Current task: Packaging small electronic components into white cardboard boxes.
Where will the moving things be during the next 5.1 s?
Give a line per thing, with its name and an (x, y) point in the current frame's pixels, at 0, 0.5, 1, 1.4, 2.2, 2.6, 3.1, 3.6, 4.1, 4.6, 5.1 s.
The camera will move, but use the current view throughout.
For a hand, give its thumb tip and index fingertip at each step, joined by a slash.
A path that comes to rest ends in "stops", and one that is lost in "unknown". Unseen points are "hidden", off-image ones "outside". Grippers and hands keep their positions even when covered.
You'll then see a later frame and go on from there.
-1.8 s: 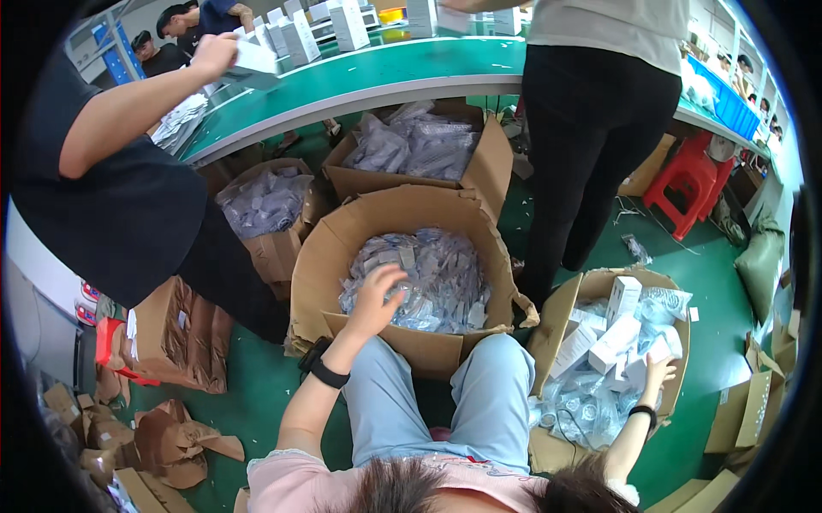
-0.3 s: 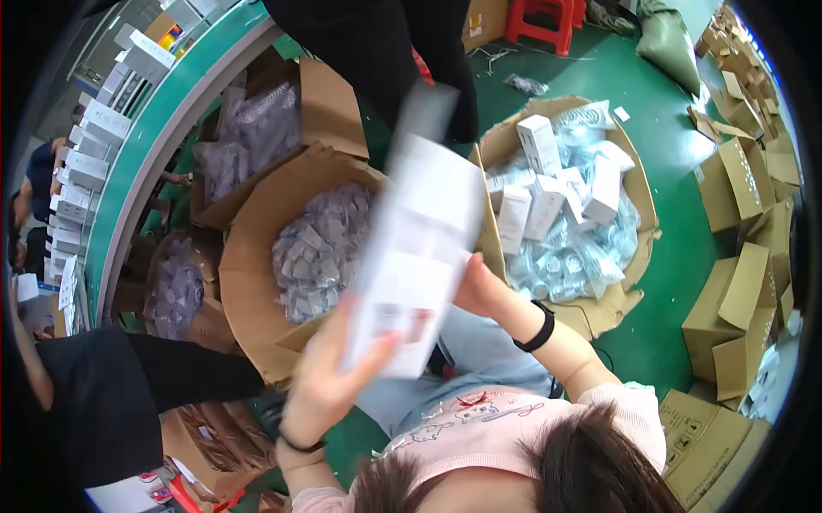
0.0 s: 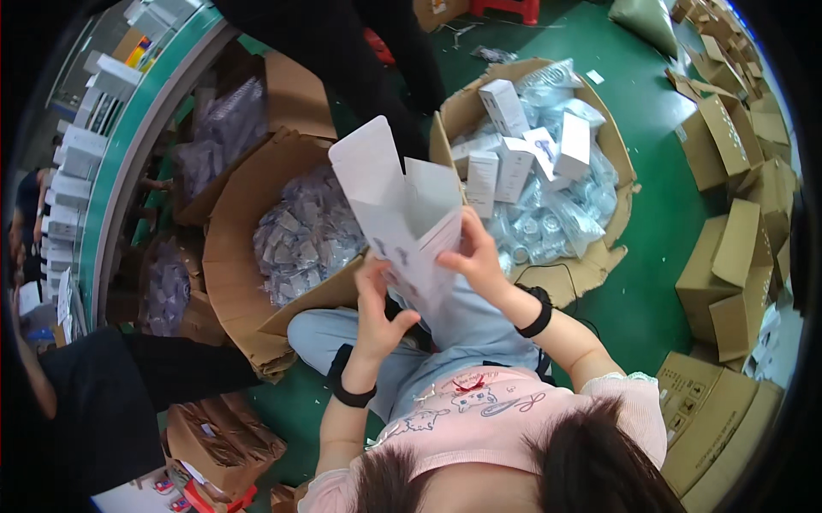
white product box: (411, 231) (364, 243) (373, 243) (407, 208) (478, 215) (492, 264) (437, 208) (406, 233) (391, 220) (406, 223) (416, 228)
bagged light blue handheld fan: hidden hidden (552, 217) (505, 145) (485, 198) (494, 242) (426, 197) (411, 210) (393, 226) (394, 218) hidden
small clear accessory bag: hidden hidden hidden hidden hidden hidden (259, 165) (402, 233) hidden hidden hidden
left hand: (428, 317)/(399, 263) (398, 287)/(347, 241) (407, 289)/(345, 248) (442, 268)/(386, 232) (322, 200)/(307, 185) (341, 209)/(335, 208) (239, 174)/(226, 176) (384, 248)/(391, 231) (415, 286)/(434, 250) (399, 252)/(374, 205) (401, 246)/(374, 200)
right hand: (439, 254)/(439, 208) (542, 205)/(543, 198) (552, 223)/(549, 181) (541, 121)/(564, 57) (475, 262)/(477, 196) (472, 194)/(466, 210) (429, 247)/(435, 177) (405, 281)/(403, 186) (412, 278)/(407, 185) (416, 263)/(418, 190) (429, 265)/(420, 229)

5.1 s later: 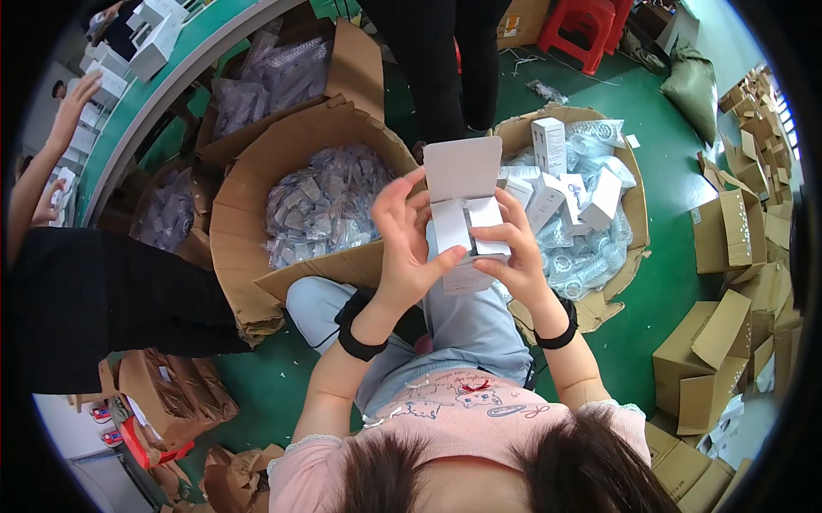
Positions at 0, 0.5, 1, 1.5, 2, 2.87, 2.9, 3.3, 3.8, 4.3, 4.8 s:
white product box: (466, 231) (469, 241) (470, 236) (464, 230) (482, 248) (524, 253) stops
left hand: (461, 243)/(451, 192) (463, 271)/(468, 221) (460, 260)/(471, 220) (463, 267)/(472, 226) (491, 284)/(497, 253) (291, 188)/(280, 165) (311, 202)/(302, 176) (362, 289)/(349, 268) (125, 76)/(98, 82) (134, 50)/(127, 63) (272, 228)/(268, 217)
right hand: (472, 269)/(473, 233) (468, 272)/(511, 193) (461, 271)/(489, 208) (463, 268)/(471, 245) (489, 277)/(501, 212) (467, 245)/(469, 217) (457, 250)/(458, 221) (453, 252)/(450, 227) stops

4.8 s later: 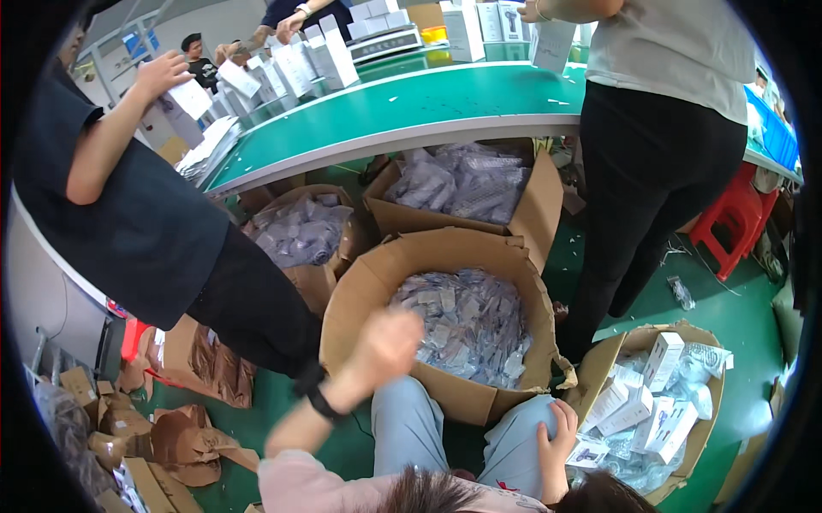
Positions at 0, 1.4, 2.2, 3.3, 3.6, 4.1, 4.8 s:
white product box: hidden (419, 83) (425, 239) (546, 445) (538, 443) (578, 422) (555, 414)
bagged light blue handheld fan: hidden hidden hidden (625, 484) (628, 478) (672, 453) (559, 418)
left hand: (408, 340)/(412, 330) (360, 138)/(331, 116) (326, 256)/(309, 205) (512, 479)/(488, 420) (525, 477)/(518, 438) (563, 467)/(554, 421) (564, 462)/(529, 419)
right hand: (540, 429)/(551, 410) (572, 421)/(597, 393) (509, 418)/(524, 389) (615, 457)/(626, 473) (611, 462)/(630, 475) (684, 467)/(685, 442) (564, 453)/(630, 410)

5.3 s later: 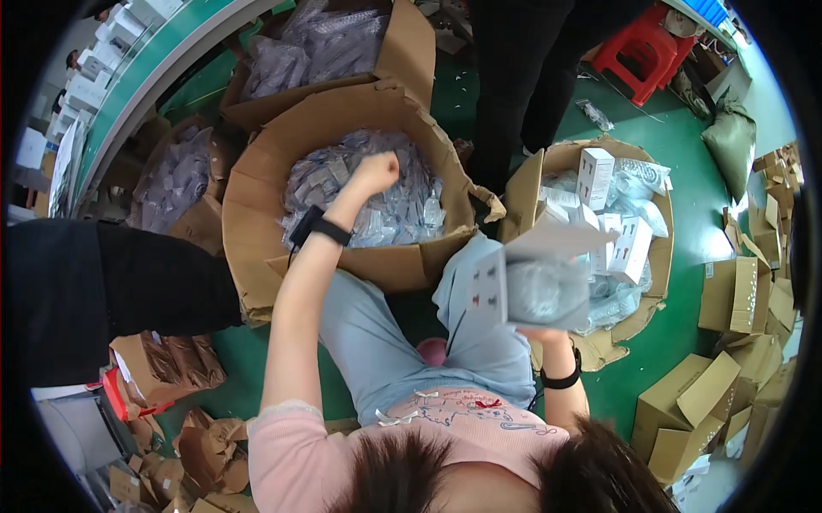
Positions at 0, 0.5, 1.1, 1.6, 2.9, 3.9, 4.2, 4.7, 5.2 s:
white product box: (527, 285) (527, 299) (484, 259) (499, 257) (506, 274) (506, 264) (507, 272) (519, 261) (517, 261)
bagged light blue handheld fan: (542, 290) (528, 294) (496, 242) (507, 237) hidden (517, 256) (523, 256) (532, 257) (541, 257)
small clear accessory bag: hidden hidden (452, 264) (389, 202) (510, 263) hidden hidden hidden hidden
left hand: (399, 182)/(399, 174) (411, 199)/(406, 192) (416, 260)/(370, 248) (375, 200)/(331, 176) (521, 305)/(480, 262) (504, 300)/(490, 254) (503, 310)/(501, 269) (511, 309)/(493, 244) (510, 309)/(492, 250)
right hand: (513, 326)/(545, 257) (550, 272)/(506, 264) (478, 304)/(513, 210) (506, 303)/(519, 215) (534, 299)/(543, 276) (546, 313)/(558, 272) (516, 311)/(529, 274) (504, 316)/(504, 308) (501, 317)/(508, 303)

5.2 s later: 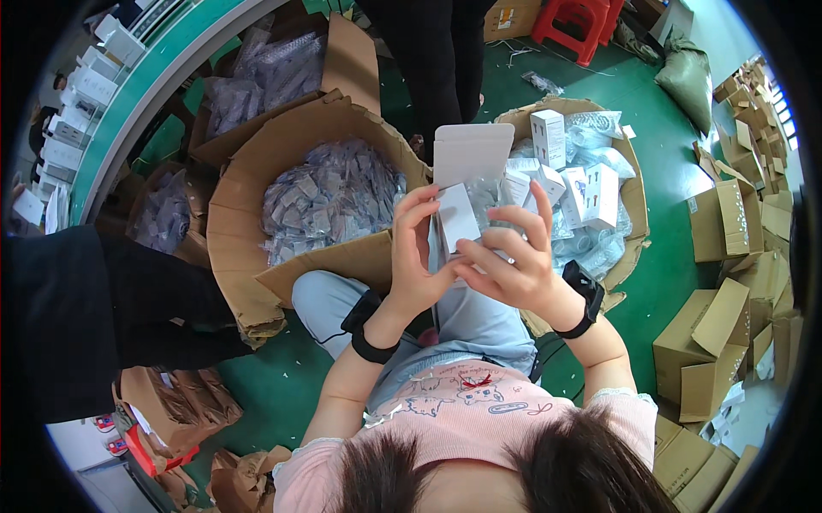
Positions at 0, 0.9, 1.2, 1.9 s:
left hand: (472, 257)/(437, 203) (471, 261)/(466, 232) (475, 260)/(467, 234) (451, 224)/(440, 180)
right hand: (464, 265)/(465, 248) (502, 241)/(504, 212) (484, 254)/(487, 224) (468, 273)/(480, 219)

